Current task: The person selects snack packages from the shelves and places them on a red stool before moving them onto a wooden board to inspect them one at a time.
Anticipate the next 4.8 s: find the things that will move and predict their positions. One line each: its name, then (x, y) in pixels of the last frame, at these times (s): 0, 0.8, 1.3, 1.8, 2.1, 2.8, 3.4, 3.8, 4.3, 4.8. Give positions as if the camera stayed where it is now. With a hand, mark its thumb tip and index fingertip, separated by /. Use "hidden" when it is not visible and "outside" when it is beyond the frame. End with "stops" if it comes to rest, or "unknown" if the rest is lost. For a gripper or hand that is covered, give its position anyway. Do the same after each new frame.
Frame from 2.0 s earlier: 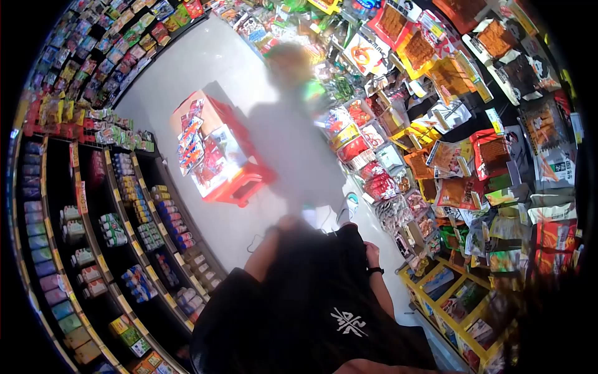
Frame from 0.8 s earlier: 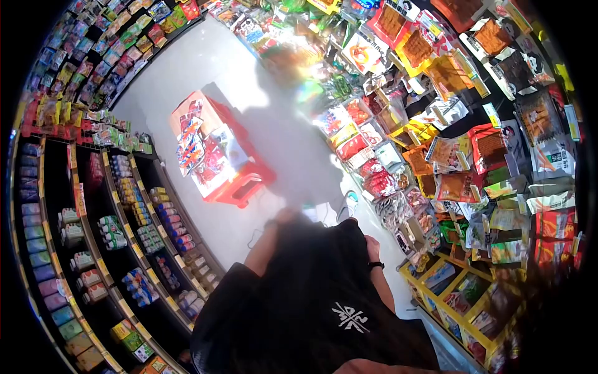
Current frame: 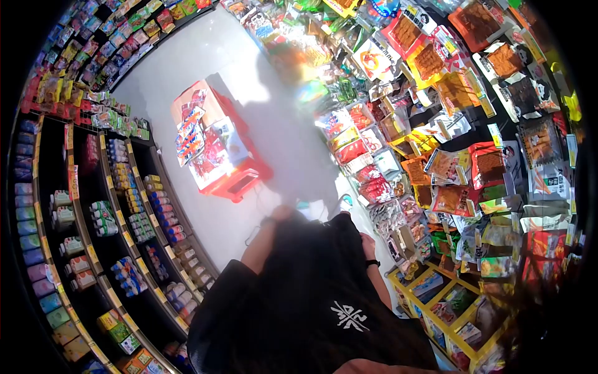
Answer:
left hand: (294, 210)/(291, 211) (296, 205)/(291, 209) (289, 200)/(285, 205) (268, 228)/(266, 232) (242, 233)/(242, 233) (243, 233)/(244, 234) (255, 159)/(255, 162) (255, 129)/(257, 132) (217, 97)/(221, 101) (199, 112)/(202, 118)
right hand: (363, 233)/(359, 233) (364, 223)/(362, 223) (361, 191)/(360, 193) (337, 173)/(337, 176) (302, 190)/(304, 191) (270, 147)/(273, 148) (277, 90)/(281, 92) (263, 75)/(265, 74) (198, 88)/(191, 89) (196, 96)/(193, 97)

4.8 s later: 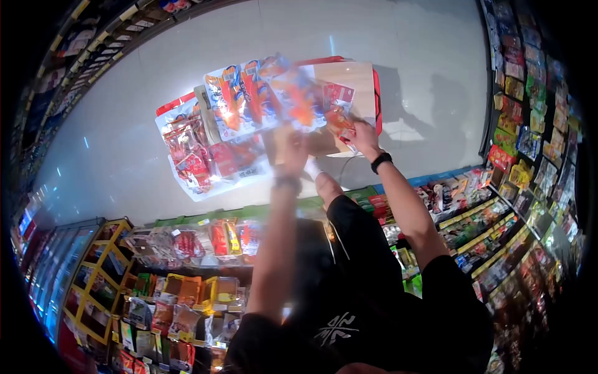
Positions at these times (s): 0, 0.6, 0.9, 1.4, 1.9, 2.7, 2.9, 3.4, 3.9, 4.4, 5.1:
small red snack packets: (340, 122) (332, 91) (339, 102) (343, 128) (344, 131) (307, 95) (300, 95) (297, 102) (306, 118) (339, 134) (339, 141)
blue, white and orange snack packets: (262, 95) (259, 97) (262, 97) (263, 97) (261, 93) (252, 88) (252, 88) (256, 90) (277, 95) (312, 104) (328, 112)
black and cream snack packet: (203, 112) (203, 112) (203, 112) (203, 112) (203, 112) (203, 112) (203, 112) (213, 111) (225, 106) (257, 107) (291, 116)
left hand: (305, 137)/(297, 131) (299, 118)/(297, 117) (307, 124)/(311, 124) (313, 141)/(314, 134) (312, 144)/(311, 137) (256, 106)/(230, 100) (257, 108)/(234, 99) (256, 108)/(237, 96) (279, 124)/(270, 114) (319, 135)/(300, 125) (327, 143)/(311, 126)
right hand: (345, 137)/(352, 127) (324, 103)/(331, 73) (331, 109)/(335, 95) (343, 123)/(342, 116) (344, 120)/(342, 113) (294, 82)/(293, 71) (288, 84)/(290, 73) (287, 87)/(288, 77) (294, 105)/(296, 95) (329, 124)/(333, 112) (329, 136)/(331, 126)

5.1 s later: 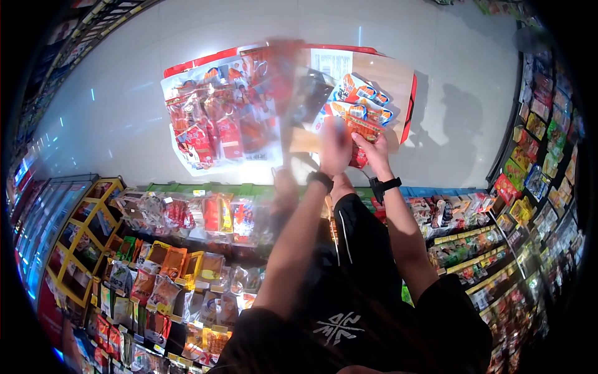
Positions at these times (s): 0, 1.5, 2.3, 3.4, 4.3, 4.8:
small red snack packets: (362, 140) (375, 139) (378, 156) (396, 258) (475, 349) (518, 314)
blue, white and orange snack packets: (357, 107) (379, 111) (381, 132) (398, 226) (480, 324) (520, 291)
left hand: (350, 141)/(336, 118) (363, 122)/(353, 112) (384, 149)/(379, 138) (389, 261)/(391, 236) (472, 353)/(484, 328) (515, 315)/(521, 285)
right hand: (355, 134)/(359, 123) (376, 131)/(379, 122) (378, 150)/(382, 139) (393, 260)/(401, 240) (471, 358)/(492, 341) (515, 328)/(532, 314)

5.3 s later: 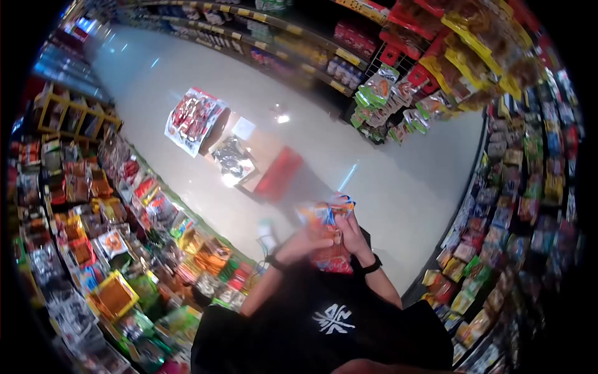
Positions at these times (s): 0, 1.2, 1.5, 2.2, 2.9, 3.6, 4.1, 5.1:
small red snack packets: (332, 249) (275, 153) (265, 144) (263, 146) (259, 140) (254, 151) (259, 133) (263, 122)
blue, white and orange snack packets: (327, 215) (250, 156) (247, 149) (255, 150) (253, 144) (243, 156) (247, 132) (257, 125)
black and cream snack packet: (234, 160) (234, 160) (234, 160) (234, 160) (234, 160) (234, 160) (234, 160) (245, 136)
red and clear snack packet: (280, 113) (280, 113) (280, 113) (274, 112) (286, 116) (258, 139) (256, 130) (261, 118)
left hand: (332, 241)/(337, 228) (265, 151)/(262, 153) (256, 145)/(255, 150) (262, 145)/(259, 149) (259, 141)/(257, 142) (250, 151)/(246, 152) (245, 135)/(249, 137) (239, 140)/(241, 145)
right hand: (334, 225)/(337, 201) (314, 119)/(316, 116) (295, 111)/(298, 110) (277, 114)/(282, 112) (288, 112)/(287, 109) (259, 142)/(255, 139) (254, 129)/(255, 133) (260, 120)/(259, 124)

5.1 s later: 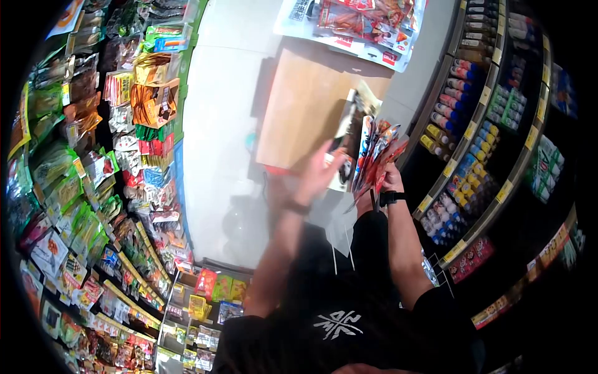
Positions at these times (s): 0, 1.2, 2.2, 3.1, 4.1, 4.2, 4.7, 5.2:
small red snack packets: (379, 165) (348, 151) (292, 294) (167, 335) hidden hidden hidden (259, 54)
blue, white and orange snack packets: (373, 150) (352, 119) (275, 278) (158, 328) hidden hidden hidden (325, 79)
red and clear snack packet: (385, 164) (348, 151) (296, 298) (165, 338) hidden hidden hidden (259, 54)
left hand: (342, 156)/(331, 143) (305, 168)/(312, 161) (252, 300)/(245, 301) (148, 350)/(161, 335) unknown
right hand: (382, 166)/(374, 147) (357, 141)/(358, 123) (288, 305)/(286, 274) (170, 347)/(173, 321) unknown

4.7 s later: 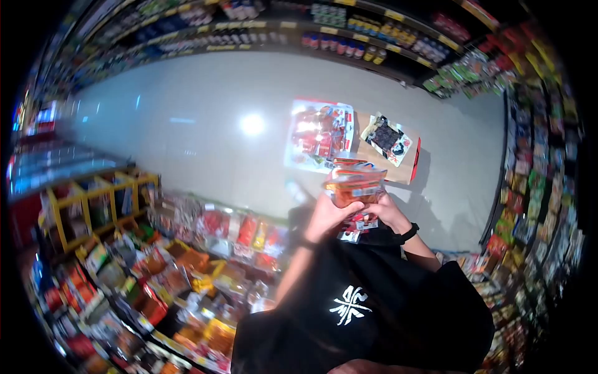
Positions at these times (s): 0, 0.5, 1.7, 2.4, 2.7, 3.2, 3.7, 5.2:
small red snack packets: (356, 201) (370, 191) (365, 158) stops
blue, white and orange snack packets: (355, 174) (380, 167) (385, 143) stops
red and clear snack packet: (356, 201) (370, 191) (365, 158) stops
bunch of red and clear snack packets: (318, 132) (318, 132) (318, 132) (316, 135) (317, 134) (306, 142) (296, 168) (280, 156)
left hand: (359, 203)/(355, 186) (374, 179)/(364, 174) (307, 148)/(304, 150) (304, 143)/(294, 133) (306, 143)/(295, 132) (303, 151)/(296, 140) (291, 168)/(291, 168) (264, 140)/(270, 141)
right hand: (358, 209)/(355, 190) (378, 181)/(380, 175) (381, 156)/(395, 155) (331, 135)/(337, 129) (322, 136)/(331, 127) (315, 147)/(319, 142) (309, 168)/(309, 162) (277, 167)/(288, 160)

